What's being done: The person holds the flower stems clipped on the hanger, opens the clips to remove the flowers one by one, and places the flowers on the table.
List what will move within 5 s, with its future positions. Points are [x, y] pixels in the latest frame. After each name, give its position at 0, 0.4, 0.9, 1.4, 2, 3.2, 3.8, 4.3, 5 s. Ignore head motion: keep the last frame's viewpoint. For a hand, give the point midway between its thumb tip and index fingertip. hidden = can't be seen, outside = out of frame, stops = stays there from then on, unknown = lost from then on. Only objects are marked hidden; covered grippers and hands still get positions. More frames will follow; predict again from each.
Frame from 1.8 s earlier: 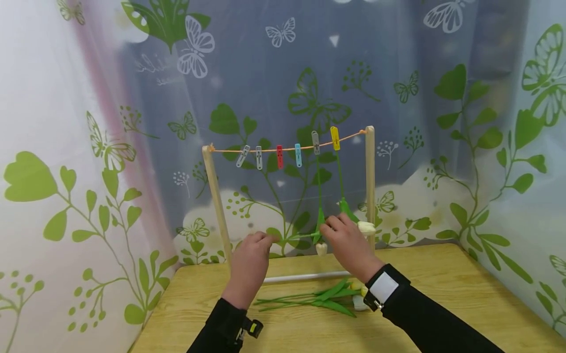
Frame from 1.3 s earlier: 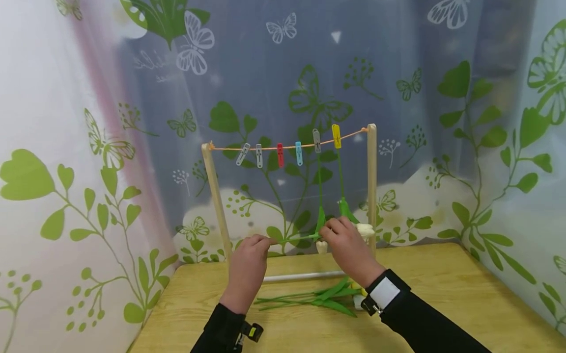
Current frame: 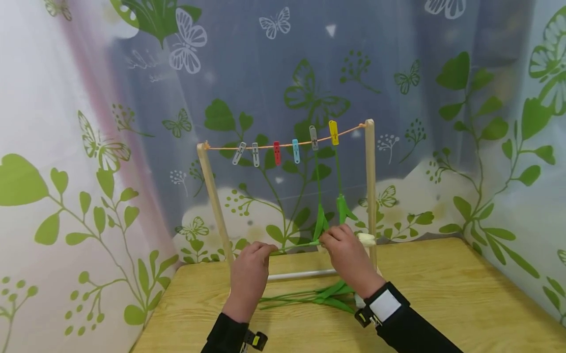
white tulip with green stem: [315, 243] [315, 247] [314, 251] [314, 251] [316, 254] [315, 266] [314, 273] [314, 279] [315, 284]
left hand: [275, 248] [276, 250] [274, 253] [274, 254] [277, 256] [275, 265] [276, 273] [277, 280] [278, 283]
right hand: [319, 241] [321, 244] [317, 248] [317, 249] [321, 252] [318, 263] [317, 271] [317, 277] [318, 279]

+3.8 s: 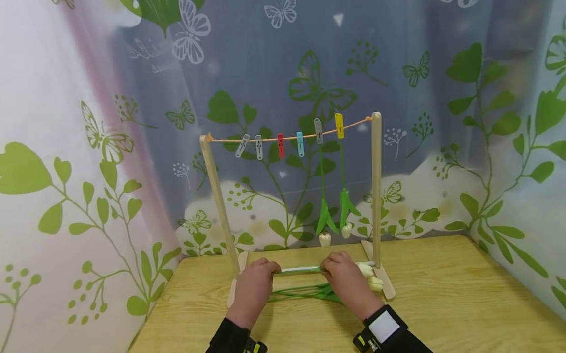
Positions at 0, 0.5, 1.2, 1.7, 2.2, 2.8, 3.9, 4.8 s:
white tulip with green stem: [317, 269] [317, 275] [318, 279] [318, 284] stops
left hand: [278, 268] [279, 275] [281, 278] [280, 281] [281, 284] [279, 285] [290, 271] [293, 253]
right hand: [320, 267] [320, 273] [320, 275] [321, 278] [321, 281] [320, 282] [310, 268] [317, 261]

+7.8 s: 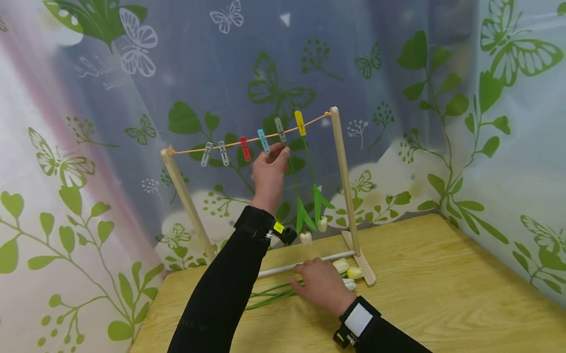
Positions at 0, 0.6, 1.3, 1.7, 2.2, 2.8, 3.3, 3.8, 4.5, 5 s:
white tulip with green stem: [297, 194] [296, 197] [294, 201] [297, 203] [298, 204] [298, 206] stops
gray clothespin: [280, 129] [280, 129] [280, 129] [280, 129] [280, 129] [280, 129] [280, 129] [280, 129] [274, 148] [275, 147]
left hand: [287, 148] [288, 152] [287, 156] [290, 157] [290, 159] [290, 160] stops
right hand: [292, 271] [291, 273] [295, 262] [311, 258] [316, 212] [309, 162] [298, 136] [283, 134] [282, 141] [284, 144]

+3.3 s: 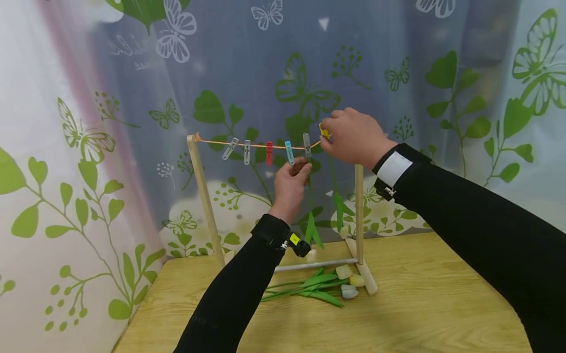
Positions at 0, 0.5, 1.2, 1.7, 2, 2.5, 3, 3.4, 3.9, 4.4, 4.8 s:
white tulip with green stem: [310, 209] [311, 209] [308, 210] [310, 210] [309, 211] [308, 221] [309, 233] [302, 229] [301, 223] [298, 221] [296, 216]
gray clothespin: [307, 145] [307, 145] [304, 148] [304, 148] [305, 147] [304, 141] [305, 140] [305, 141] [304, 131] [303, 140] [303, 140]
left hand: [309, 163] [309, 164] [307, 165] [307, 165] [307, 166] [307, 179] [307, 195] [299, 192] [296, 184] [290, 180] [287, 176]
right hand: [322, 139] [307, 136] [304, 142] [307, 145] [305, 144] [305, 141] [307, 140] [306, 141] [303, 140] [297, 165] [301, 206]

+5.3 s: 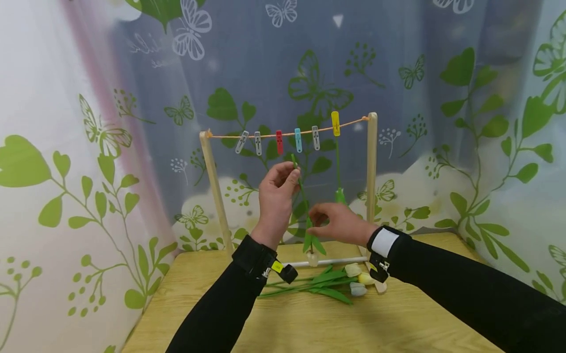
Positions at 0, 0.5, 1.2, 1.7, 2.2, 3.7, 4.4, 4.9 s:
white tulip with green stem: [307, 209] [307, 207] [320, 195] [317, 193] [315, 195] [314, 217] [313, 225] [313, 235]
left hand: [297, 170] [291, 170] [276, 175] [273, 188] [270, 196] [267, 220] [269, 232] [271, 239]
right hand: [306, 223] [308, 228] [331, 208] [336, 203] [335, 203] [330, 219] [329, 228] [329, 235]

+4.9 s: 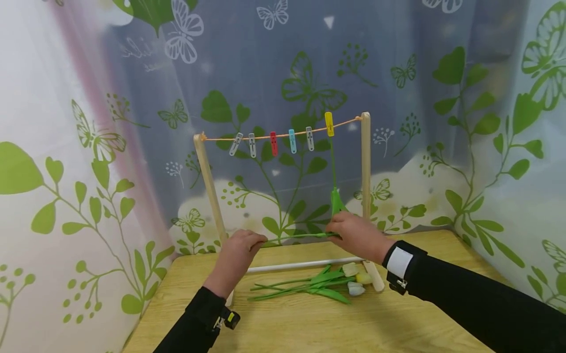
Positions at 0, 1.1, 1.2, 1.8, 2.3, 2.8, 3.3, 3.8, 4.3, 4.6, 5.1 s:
white tulip with green stem: [310, 235] [309, 249] [309, 250] [309, 260] [309, 267] [309, 275] [308, 280] [308, 282] stops
left hand: [267, 240] [268, 254] [268, 255] [269, 262] [271, 268] [271, 277] [271, 282] [272, 286] stops
right hand: [326, 236] [324, 250] [324, 251] [325, 258] [326, 266] [326, 274] [325, 277] [325, 281] stops

